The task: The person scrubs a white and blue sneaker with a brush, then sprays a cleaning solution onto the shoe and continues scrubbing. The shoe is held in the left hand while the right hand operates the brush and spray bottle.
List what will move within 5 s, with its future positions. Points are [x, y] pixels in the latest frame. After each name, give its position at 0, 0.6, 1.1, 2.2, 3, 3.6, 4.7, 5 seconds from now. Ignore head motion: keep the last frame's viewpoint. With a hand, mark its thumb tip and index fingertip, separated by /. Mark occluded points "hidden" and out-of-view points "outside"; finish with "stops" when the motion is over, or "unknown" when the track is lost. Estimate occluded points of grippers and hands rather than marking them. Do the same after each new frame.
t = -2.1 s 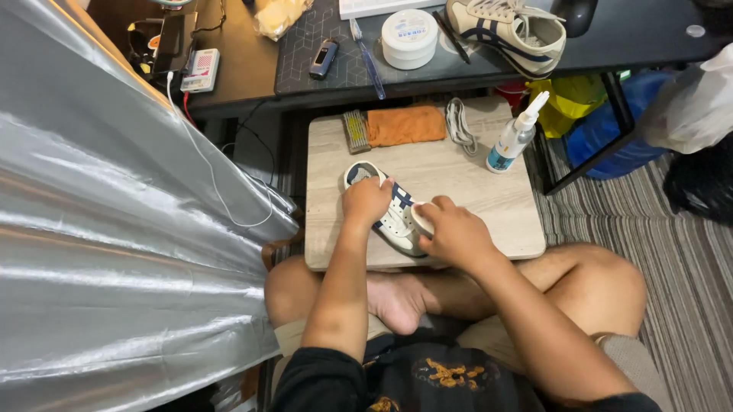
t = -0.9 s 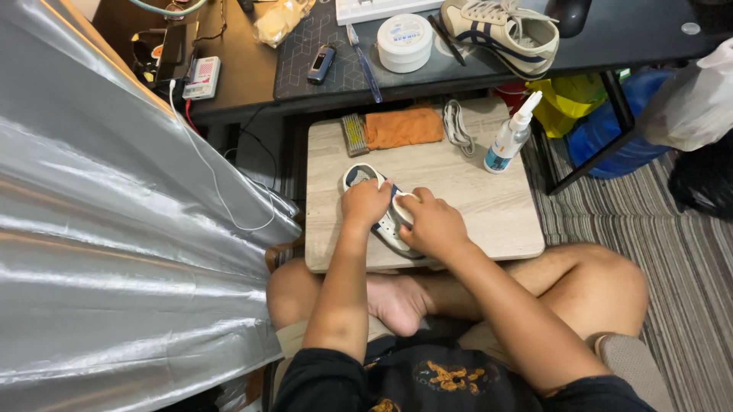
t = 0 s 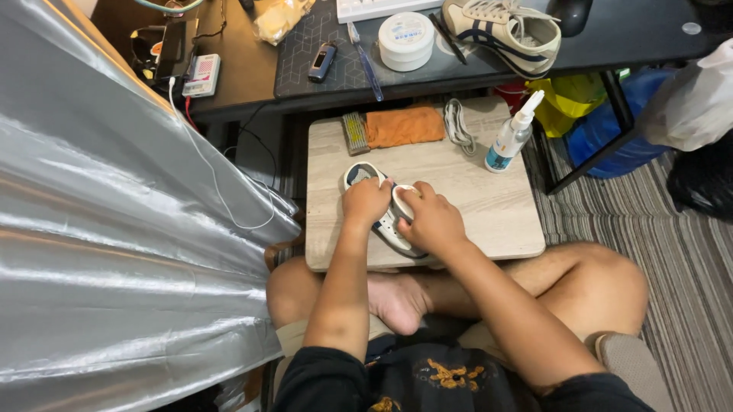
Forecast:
white scrub brush: [403, 201] [415, 216] [428, 230] [409, 208] [408, 205] [418, 223] [412, 209] [427, 232]
right hand: [401, 223]/[401, 195] [417, 237]/[413, 212] [432, 250]/[426, 224] [409, 229]/[409, 203] [404, 226]/[406, 200] [418, 243]/[419, 216] [409, 231]/[410, 203] [429, 253]/[426, 225]

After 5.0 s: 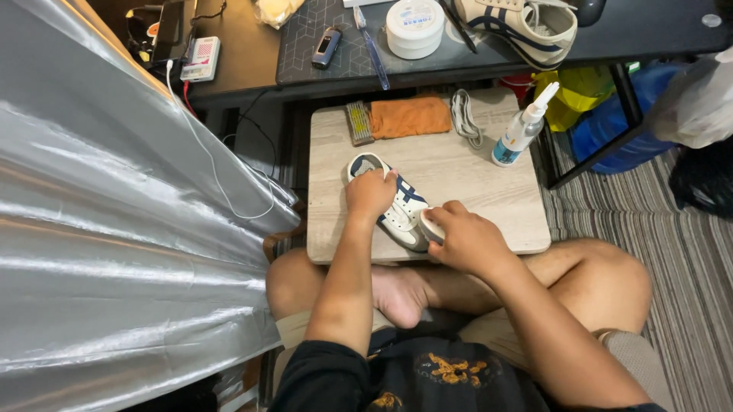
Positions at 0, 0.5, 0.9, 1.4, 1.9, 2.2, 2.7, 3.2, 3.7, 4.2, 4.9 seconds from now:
white scrub brush: [432, 225] [416, 201] [422, 216] [425, 209] [413, 203] [424, 206] [413, 197] [424, 216] [433, 221] [416, 206] [412, 200]
right hand: [434, 246]/[430, 218] [414, 224]/[414, 195] [423, 236]/[423, 210] [425, 229]/[424, 202] [413, 224]/[413, 197] [424, 228]/[421, 199] [412, 220]/[410, 192] [425, 237]/[421, 210] [432, 241]/[429, 212] [417, 230]/[413, 201] [414, 223]/[409, 195]

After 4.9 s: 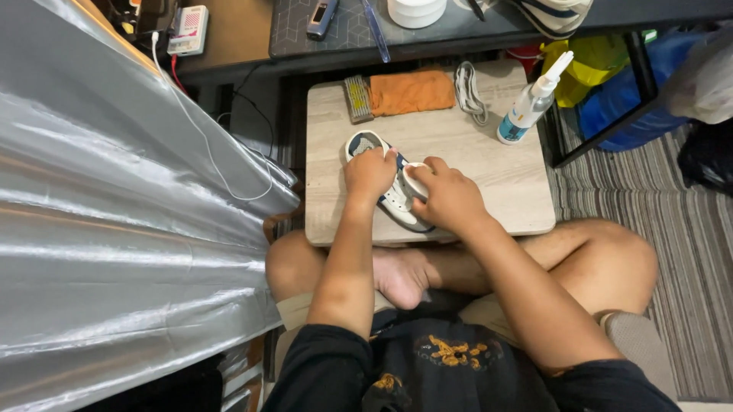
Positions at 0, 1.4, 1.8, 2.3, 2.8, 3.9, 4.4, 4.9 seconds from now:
white scrub brush: [415, 180] [441, 201] [423, 173] [430, 193] [431, 200] [435, 197] [421, 187] [423, 188]
right hand: [417, 204]/[412, 175] [442, 221]/[438, 192] [421, 193]/[418, 163] [431, 214]/[425, 185] [434, 222]/[425, 193] [437, 220]/[431, 190] [422, 211]/[414, 181] [423, 209]/[418, 181]

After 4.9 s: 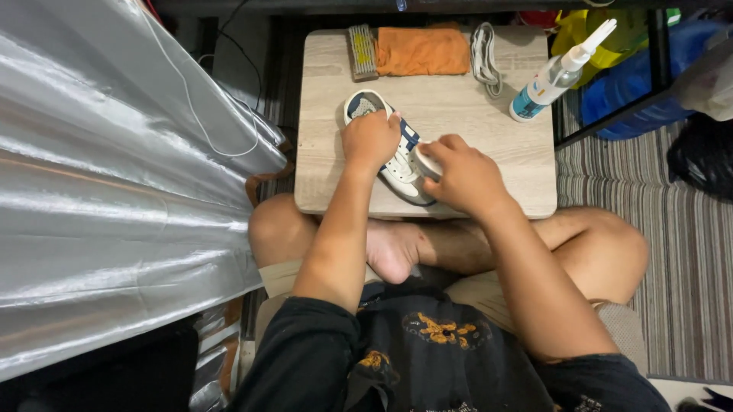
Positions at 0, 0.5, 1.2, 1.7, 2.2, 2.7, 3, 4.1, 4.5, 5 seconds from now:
white scrub brush: [428, 161] [443, 174] [438, 159] [427, 153] [449, 179] [416, 143] [436, 166] [435, 169] [426, 151] [434, 165]
right hand: [426, 184]/[424, 153] [445, 198]/[434, 166] [440, 183]/[429, 150] [428, 176]/[420, 146] [451, 203]/[441, 168] [415, 169]/[410, 135] [437, 189]/[428, 156] [437, 192]/[429, 160] [424, 176]/[421, 139] [432, 189]/[428, 156]

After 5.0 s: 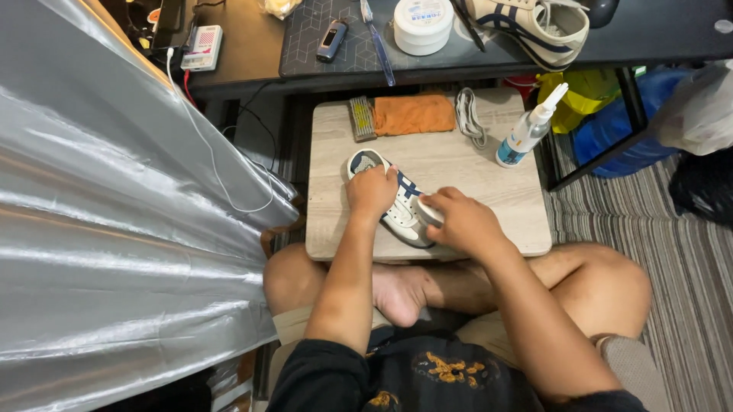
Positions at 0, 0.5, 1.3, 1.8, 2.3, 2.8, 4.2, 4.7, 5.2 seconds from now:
white scrub brush: [429, 211] [428, 202] [424, 202] [415, 195] [440, 217] [412, 189] [436, 214] [425, 200] [423, 203]
right hand: [429, 232]/[424, 203] [430, 224]/[420, 194] [426, 222]/[419, 192] [416, 217]/[410, 188] [443, 236]/[432, 208] [412, 212]/[408, 182] [438, 234]/[431, 206] [425, 221]/[419, 189] [423, 223]/[419, 196]

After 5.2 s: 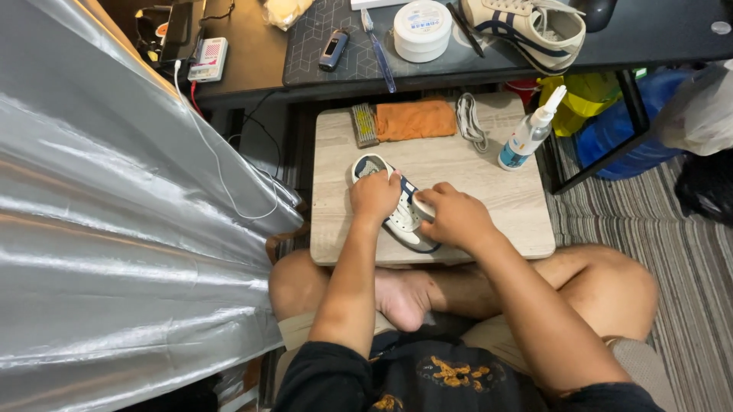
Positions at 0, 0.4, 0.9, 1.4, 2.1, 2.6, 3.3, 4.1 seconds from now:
white scrub brush: [424, 206] [429, 199] [419, 204] [440, 220] [437, 213] [414, 191] [417, 200] [420, 201]
right hand: [424, 225]/[420, 199] [429, 218]/[423, 190] [421, 224]/[414, 197] [443, 238]/[433, 211] [439, 231]/[430, 204] [413, 213]/[410, 181] [419, 222]/[412, 194] [422, 222]/[414, 195]

